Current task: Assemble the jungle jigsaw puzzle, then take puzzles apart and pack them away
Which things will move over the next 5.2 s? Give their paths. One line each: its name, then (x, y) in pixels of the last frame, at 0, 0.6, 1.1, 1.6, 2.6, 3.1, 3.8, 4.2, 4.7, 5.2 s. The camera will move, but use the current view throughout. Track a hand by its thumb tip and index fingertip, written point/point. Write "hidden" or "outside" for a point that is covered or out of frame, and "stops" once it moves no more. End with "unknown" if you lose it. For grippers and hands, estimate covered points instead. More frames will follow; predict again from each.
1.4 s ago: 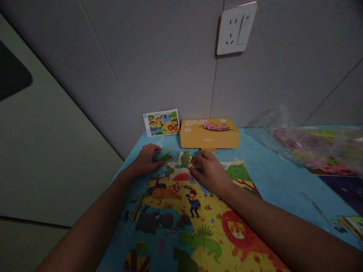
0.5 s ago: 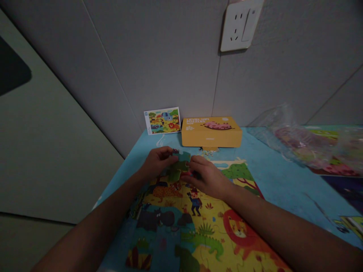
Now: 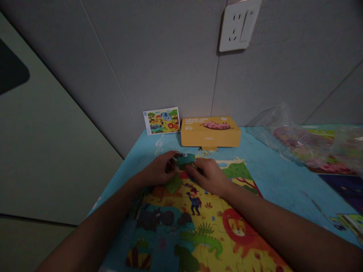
green treetop puzzle piece: (174, 183) (166, 167) (161, 164) (160, 159) (164, 168) (164, 168) hidden hidden hidden hidden
teal and green puzzle piece: (185, 160) (191, 156) (191, 157) (191, 157) (189, 158) (185, 159) (173, 199) (166, 251) (166, 257) hidden
left hand: (180, 173)/(183, 159) (169, 172)/(170, 164) (160, 157)/(158, 157) (159, 153)/(163, 150) (167, 170)/(167, 161) (167, 173)/(169, 156) (172, 186)/(175, 180) (174, 182)/(175, 179) (174, 182)/(176, 180) (173, 171)/(172, 171)
right hand: (187, 167)/(196, 177) (191, 161)/(198, 174) (191, 162)/(198, 175) (191, 162)/(199, 175) (190, 163)/(198, 176) (190, 165)/(195, 176) (179, 193)/(173, 184) (178, 232)/(167, 225) (175, 240)/(158, 238) (176, 230)/(165, 236)

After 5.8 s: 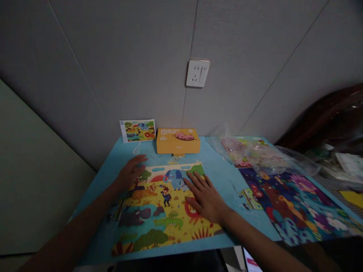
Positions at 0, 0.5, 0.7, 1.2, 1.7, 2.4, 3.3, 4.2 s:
jungle jigsaw puzzle: (168, 206) (167, 202) (170, 198) (173, 195) (173, 195) (173, 195) (173, 195) (175, 198)
left hand: (145, 167)/(147, 162) (126, 221)/(127, 199) (136, 207)/(133, 187) (141, 149)/(143, 148) (156, 151)/(157, 145) (158, 152)/(158, 153) (147, 161)/(147, 161) (147, 172)/(146, 163)
right hand: (188, 201)/(184, 181) (200, 197)/(199, 178) (199, 189)/(199, 174) (191, 143)/(197, 135) (195, 123)/(196, 117) (189, 126)/(195, 111) (165, 169)/(163, 168) (200, 173)/(203, 169)

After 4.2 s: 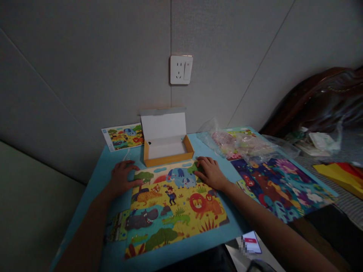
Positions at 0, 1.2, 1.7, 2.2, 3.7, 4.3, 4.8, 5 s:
stack of jungle puzzle pieces: hidden hidden hidden hidden (154, 175) (148, 170) (149, 172) (161, 178)
left hand: (141, 180)/(139, 170) (144, 178)/(141, 170) (144, 172)/(141, 175) (144, 173)/(141, 176) (153, 174)/(147, 178) (145, 166)/(141, 168) (145, 168)/(140, 171) (166, 180)/(162, 177)
right hand: (195, 172)/(198, 168) (198, 159)/(201, 162) (152, 184)/(152, 170) (158, 181)/(155, 166) (165, 171)/(159, 166) (157, 174)/(157, 162) (163, 170)/(160, 164) (164, 167)/(160, 163)

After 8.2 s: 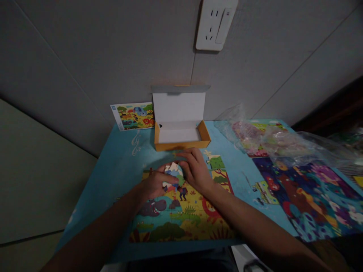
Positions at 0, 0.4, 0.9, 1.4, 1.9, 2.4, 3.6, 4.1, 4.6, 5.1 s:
jungle jigsaw puzzle: (184, 200) (184, 200) (184, 200) (184, 200) (184, 200) (184, 200) (191, 207) (193, 208) (190, 209) (187, 210)
stack of jungle puzzle pieces: (172, 174) (164, 162) (163, 162) (162, 163) (175, 172) (173, 170) (176, 195) stops
small bunch of jungle puzzle pieces: hidden hidden hidden hidden hidden hidden (206, 177) (205, 180) (203, 171) (204, 166)
left hand: (178, 176)/(180, 167) (169, 167)/(169, 155) (170, 162)/(169, 156) (168, 160)/(166, 154) (182, 186)/(183, 161) (178, 178)/(184, 158) (181, 211)/(192, 201) (180, 210)/(190, 198) (177, 209)/(188, 196) (174, 209)/(187, 197)
right hand: (182, 162)/(178, 156) (178, 167)/(186, 165) (171, 173)/(180, 170) (165, 196)/(175, 177) (178, 165)/(184, 169) (188, 163)/(182, 163) (206, 180)/(207, 173) (208, 192)/(206, 173) (200, 179)/(202, 171) (198, 173)/(202, 168)

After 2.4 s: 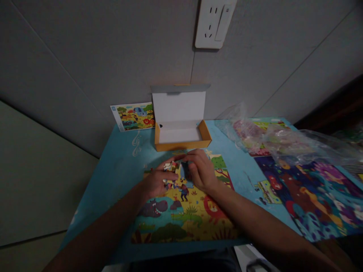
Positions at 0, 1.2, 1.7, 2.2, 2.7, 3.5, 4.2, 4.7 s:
jungle jigsaw puzzle: (184, 200) (193, 207) (194, 208) (191, 209) (189, 211) (188, 210) stops
stack of jungle puzzle pieces: (174, 171) (177, 195) (177, 196) (176, 194) stops
small bunch of jungle puzzle pieces: hidden (207, 176) (206, 179) (204, 171) (205, 166) (204, 165) (202, 161) (209, 156)
left hand: (179, 178)/(184, 158) (182, 212)/(193, 202) (182, 211)/(192, 199) (178, 210)/(189, 197) (175, 210)/(188, 197) (177, 210)/(189, 197) (176, 209)/(187, 195) (175, 207)/(190, 193)
right hand: (189, 164)/(183, 163) (207, 179)/(208, 173) (209, 192)/(207, 173) (201, 179)/(203, 171) (199, 173)/(203, 168) (195, 173)/(201, 168) (193, 167)/(199, 164) (199, 157)/(210, 161)

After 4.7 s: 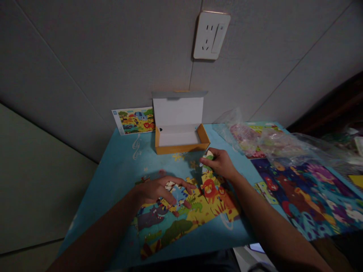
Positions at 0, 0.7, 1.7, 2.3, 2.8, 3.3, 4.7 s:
jungle jigsaw puzzle: (187, 210) (188, 208) (182, 207) (182, 207) (182, 207) (178, 209) (195, 203)
stack of jungle puzzle pieces: (176, 193) (176, 191) (175, 185) (168, 175) (171, 175) (147, 159) (148, 163)
small bunch of jungle puzzle pieces: (208, 159) (195, 171) (204, 159) hidden hidden hidden hidden
left hand: (177, 208)/(191, 194) (175, 207)/(191, 190) (179, 189)/(187, 178) (174, 173)/(176, 164) unknown
right hand: (199, 159)/(209, 163) (185, 175)/(196, 172) (199, 147)/(204, 159) (178, 162)/(170, 156) (178, 184)/(173, 165) (164, 251)/(148, 207) (170, 176)/(168, 172)

